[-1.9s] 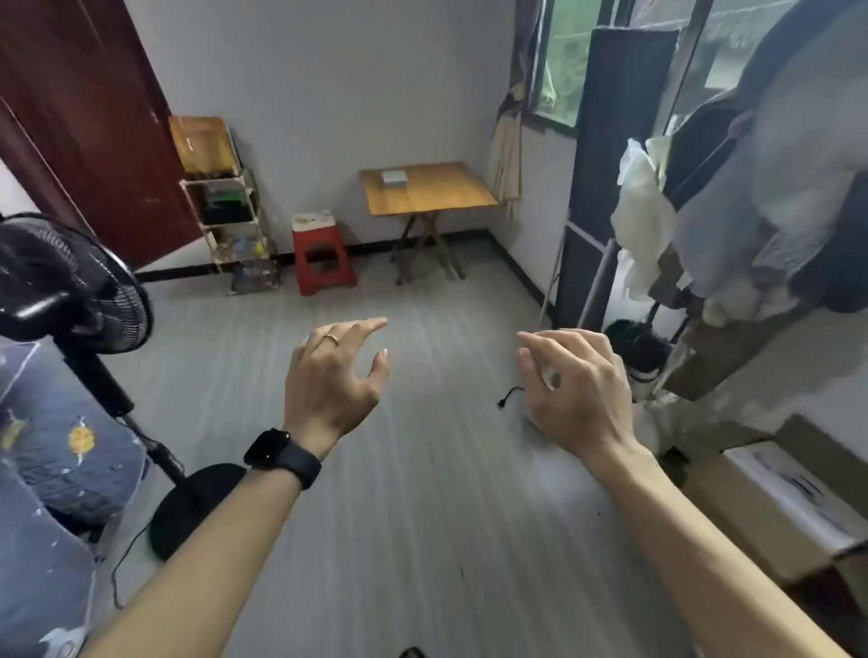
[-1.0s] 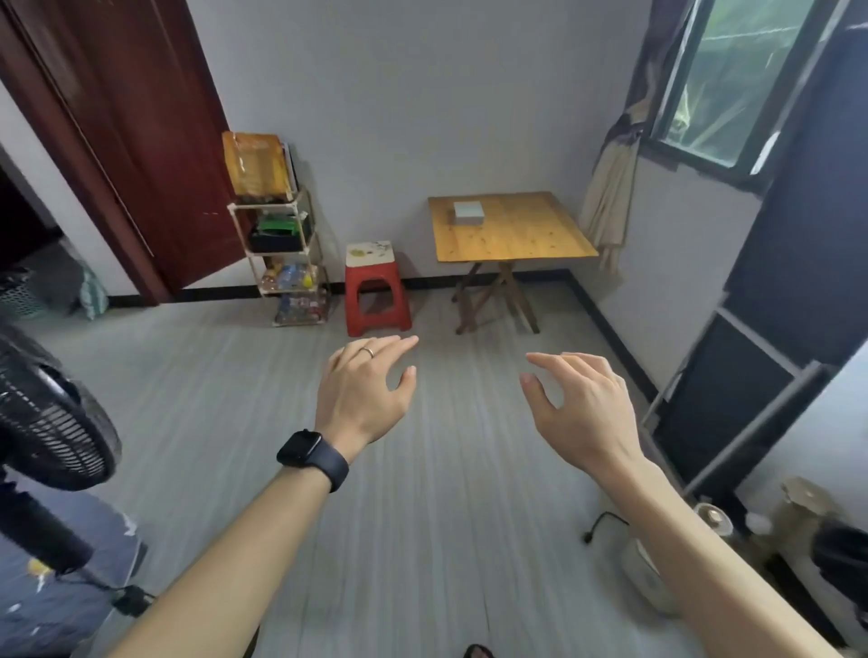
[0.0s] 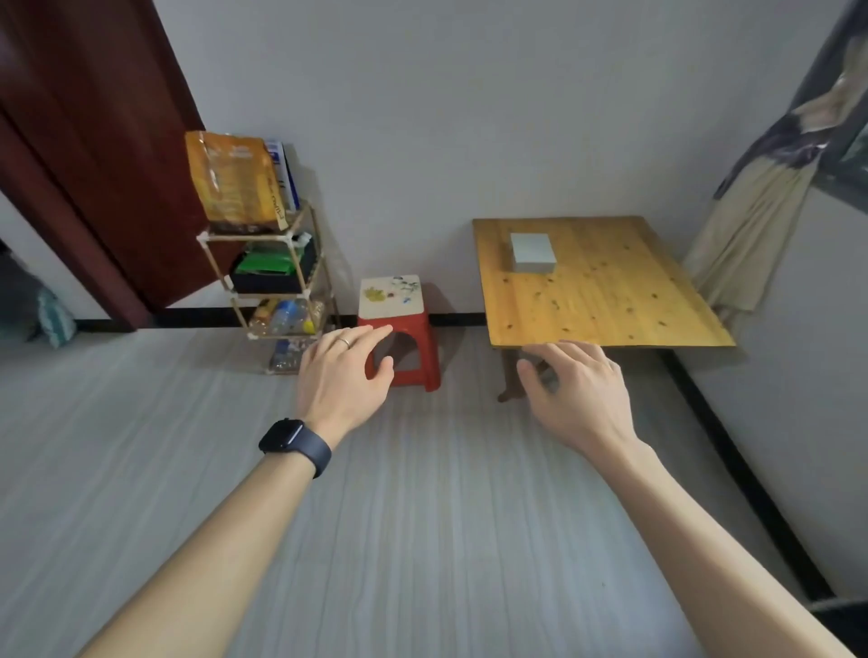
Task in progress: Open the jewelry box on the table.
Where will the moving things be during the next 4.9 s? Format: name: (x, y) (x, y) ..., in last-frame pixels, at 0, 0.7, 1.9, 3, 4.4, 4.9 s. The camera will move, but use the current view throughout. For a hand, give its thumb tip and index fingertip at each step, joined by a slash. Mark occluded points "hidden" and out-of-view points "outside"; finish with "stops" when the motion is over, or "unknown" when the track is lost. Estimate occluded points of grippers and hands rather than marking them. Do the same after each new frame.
left hand: (385, 359)/(385, 329) (394, 212)/(392, 199) (484, 169)/(489, 163) (529, 232)/(543, 232) (509, 244)/(521, 235) (509, 243)/(521, 235)
right hand: (529, 364)/(527, 351) (482, 207)/(482, 207) (524, 175)/(529, 183) (529, 244)/(537, 251) (508, 254)/(528, 255) (512, 249)/(528, 256)

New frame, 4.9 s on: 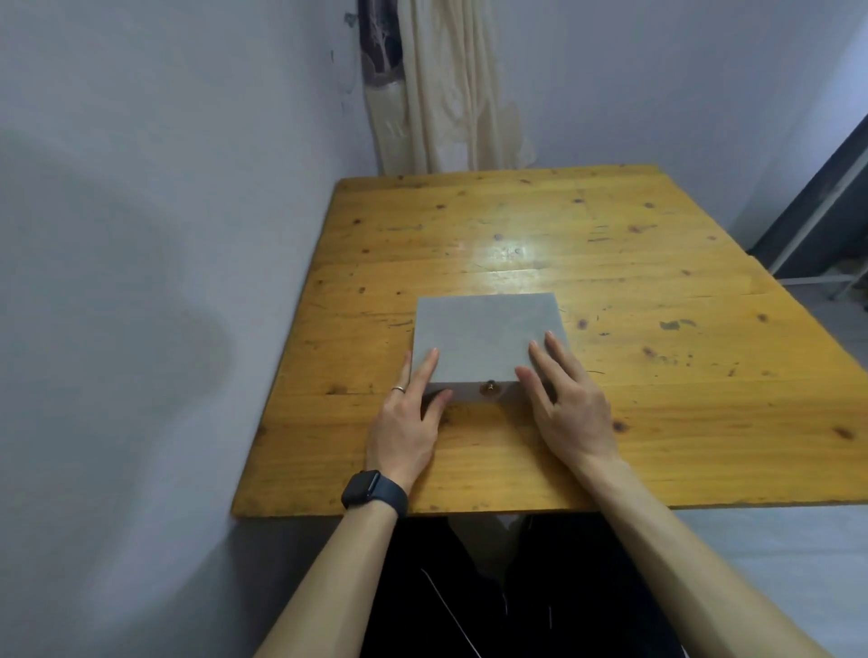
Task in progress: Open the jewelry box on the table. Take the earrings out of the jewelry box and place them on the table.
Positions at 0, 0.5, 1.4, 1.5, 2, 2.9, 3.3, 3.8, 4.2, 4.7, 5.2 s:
gray jewelry box: (488, 345) (492, 344) (485, 310) (484, 307) (481, 308) (487, 302) stops
crystal drop earring: hidden hidden (439, 323) (439, 323) (439, 323) (439, 323) (449, 312) (462, 298) (547, 341) (560, 362) (473, 412)
crystal drop earring: hidden hidden (429, 322) (429, 322) (429, 322) (429, 322) (429, 322) (429, 322) (432, 316) (436, 308) (413, 399)
left hand: (446, 389)/(431, 346) (445, 385)/(432, 347) (416, 225)/(404, 194) (421, 233)/(403, 201) (439, 277)/(412, 257) (417, 334)/(417, 312) (416, 336)/(414, 326) (427, 328)/(424, 313) (432, 308)/(422, 311) (435, 304)/(435, 312) (412, 397)/(415, 409)
right hand: (517, 375)/(534, 342) (516, 389)/(577, 328) (524, 377)/(550, 331) (526, 376)/(549, 331) (526, 378)/(549, 336) (479, 339)/(482, 327) (431, 307)/(446, 314) (462, 290)/(464, 299) (548, 342)/(548, 349) (567, 363)/(566, 361) (471, 415)/(474, 420)

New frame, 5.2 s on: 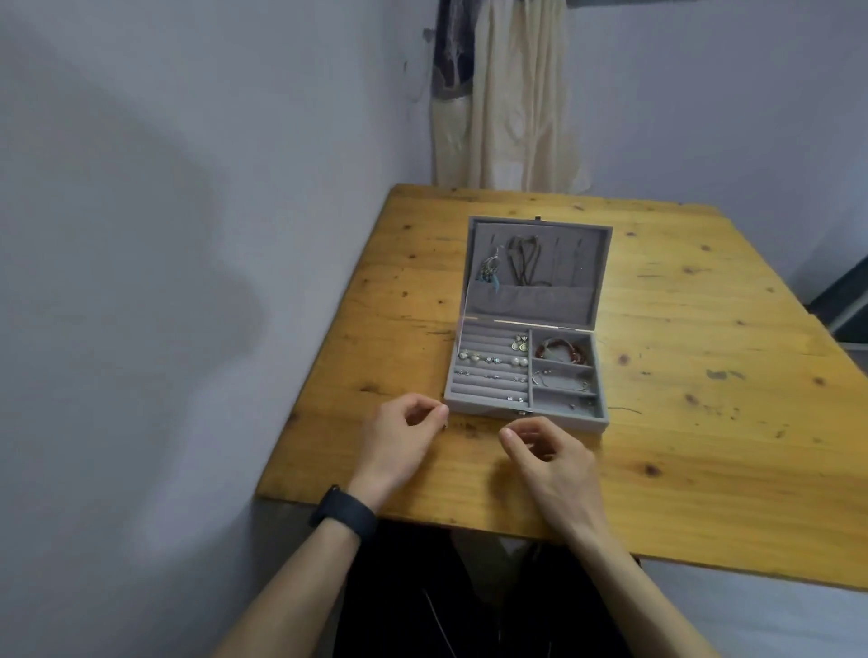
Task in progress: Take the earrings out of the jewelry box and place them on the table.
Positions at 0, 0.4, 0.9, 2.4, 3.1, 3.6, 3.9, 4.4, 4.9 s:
crystal drop earring: (503, 431) (476, 440) (473, 440) (470, 435) (469, 438) (469, 438) (469, 438) (469, 438) hidden
crystal drop earring: (445, 410) (453, 438) (456, 440) (460, 434) (458, 437) (458, 437) (458, 437) (458, 437) hidden
gold dangle earring: (515, 343) (515, 343) (515, 343) (515, 343) (515, 343) (517, 340) (517, 337) (516, 333) (510, 464)
gold dangle earring: (523, 345) (523, 345) (523, 345) (523, 345) (523, 345) (523, 340) (523, 338) (541, 330) (536, 456)
left hand: (445, 408)/(445, 420) (452, 427)/(449, 431) (453, 420)/(448, 424) (453, 429)/(457, 415) (501, 332)/(502, 319) (523, 328)/(523, 324) (521, 327)/(521, 325) (516, 322)/(517, 324) (513, 446)/(509, 453)
right hand: (502, 434)/(505, 440) (476, 442)/(480, 449) (474, 437)/(479, 443) (469, 443)/(476, 435) (536, 346)/(538, 339) (524, 333)/(518, 327) (526, 333)/(523, 333) (544, 327)/(542, 325) (537, 453)/(540, 451)

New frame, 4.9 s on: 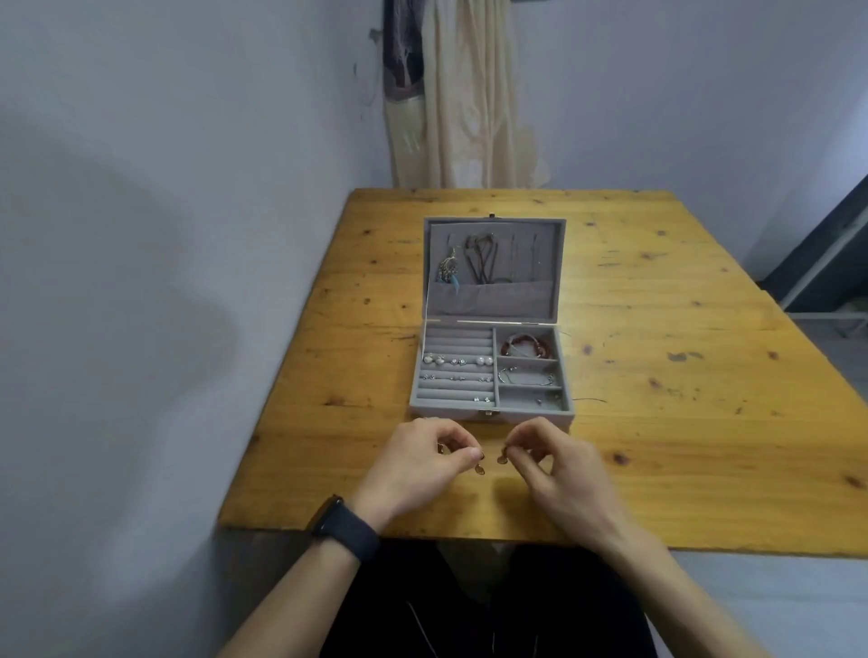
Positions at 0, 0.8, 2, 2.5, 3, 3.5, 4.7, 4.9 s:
gold dangle earring: (479, 467) (477, 443) stops
gold dangle earring: (503, 457) (488, 438) (490, 450) stops
left hand: (480, 448)/(477, 456) (474, 420)/(468, 426) (476, 423)/(470, 427) (466, 435)/(463, 431) (471, 440)/(466, 436) (476, 443)/(472, 440) stops
right hand: (505, 453)/(507, 452) (491, 435)/(485, 431) (492, 465)/(489, 445) (496, 448)/(498, 436) (496, 458)/(494, 445) stops

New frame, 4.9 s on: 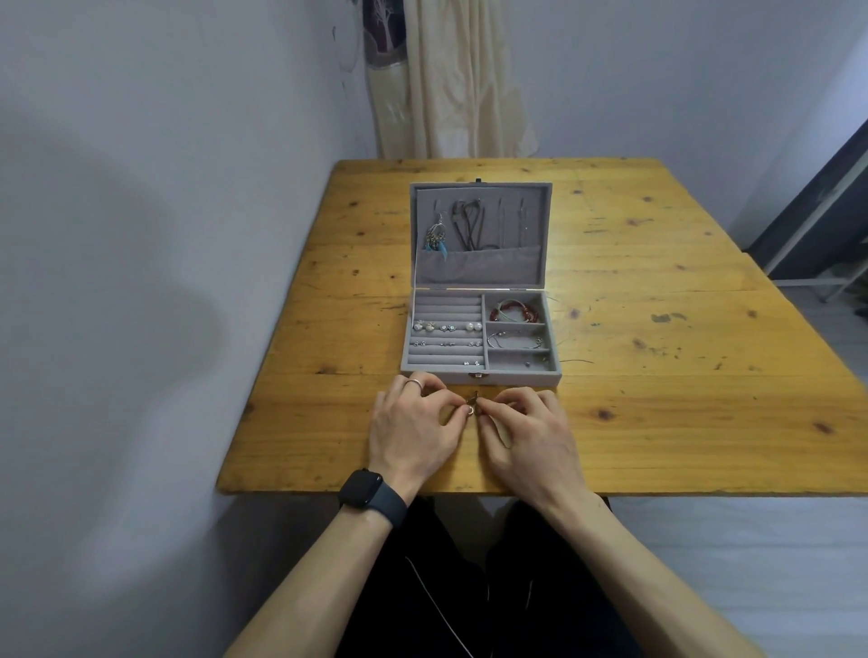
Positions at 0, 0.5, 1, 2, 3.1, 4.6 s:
small pearl earring: (418, 326) (418, 326) (436, 337) (477, 363) (520, 408) (523, 410)
small pearl earring: (430, 327) (430, 327) (454, 339) (510, 368) (531, 409) (534, 413)
left hand: (465, 405)/(457, 404) (456, 405)/(451, 404) (414, 332)/(413, 322) (479, 361)/(473, 358) (529, 402)/(524, 387) (442, 317)/(441, 306)
right hand: (485, 416)/(482, 401) (486, 422)/(486, 411) (456, 339)/(456, 323) (508, 377)/(512, 372) (524, 412)/(529, 396) (461, 313)/(463, 307)

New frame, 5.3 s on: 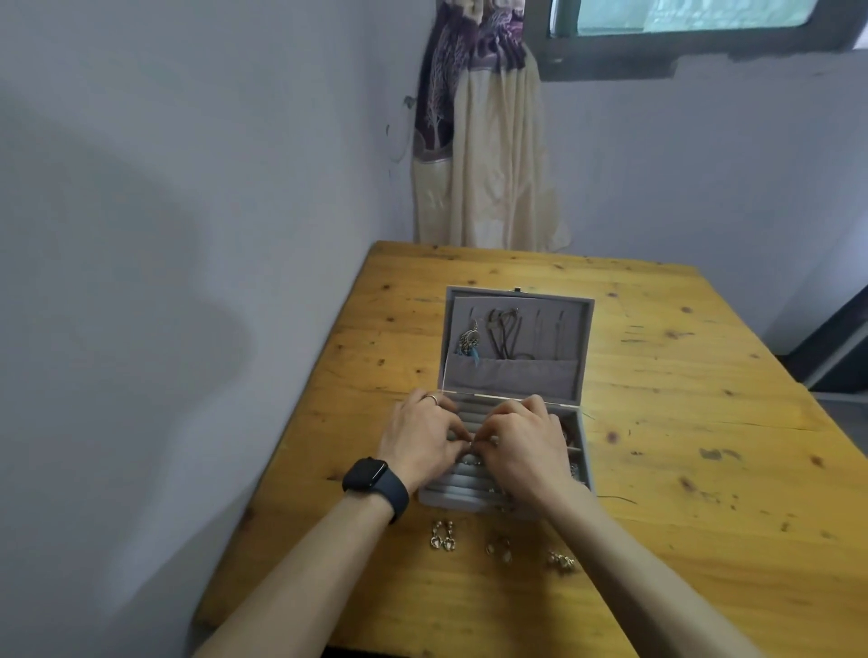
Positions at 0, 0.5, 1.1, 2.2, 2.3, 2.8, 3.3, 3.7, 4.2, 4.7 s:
blue stud earring: (468, 442) (429, 489) (436, 577) (440, 576) (439, 574) (436, 576) (436, 576) (436, 576) hidden hidden
blue stud earring: (475, 444) (482, 504) (451, 577) (448, 576) (449, 575) (445, 577) (445, 577) (445, 577) hidden hidden
large white pearl earring: (498, 443) (498, 443) (498, 443) (498, 443) (498, 443) (498, 443) (500, 442) (482, 461) (487, 570) (491, 580)
large white pearl earring: (506, 445) (506, 445) (506, 445) (506, 445) (506, 445) (506, 445) (506, 442) (535, 464) (502, 574) (503, 583)
left hand: (475, 435)/(469, 429) (430, 486)/(423, 487) (437, 578)/(433, 572) (436, 573)/(432, 566) (435, 575)/(433, 562) (481, 435)/(486, 418) (504, 428)/(500, 422) (486, 460)/(486, 450) (494, 566)/(490, 552) (493, 577)/(493, 559)
right hand: (471, 433)/(474, 433) (479, 507)/(485, 504) (451, 580)/(454, 571) (446, 585)/(453, 571) (450, 591)/(455, 574) (521, 448)/(521, 435) (501, 435)/(500, 429) (533, 466)/(533, 461) (504, 585)/(497, 572) (507, 594)/(505, 569)

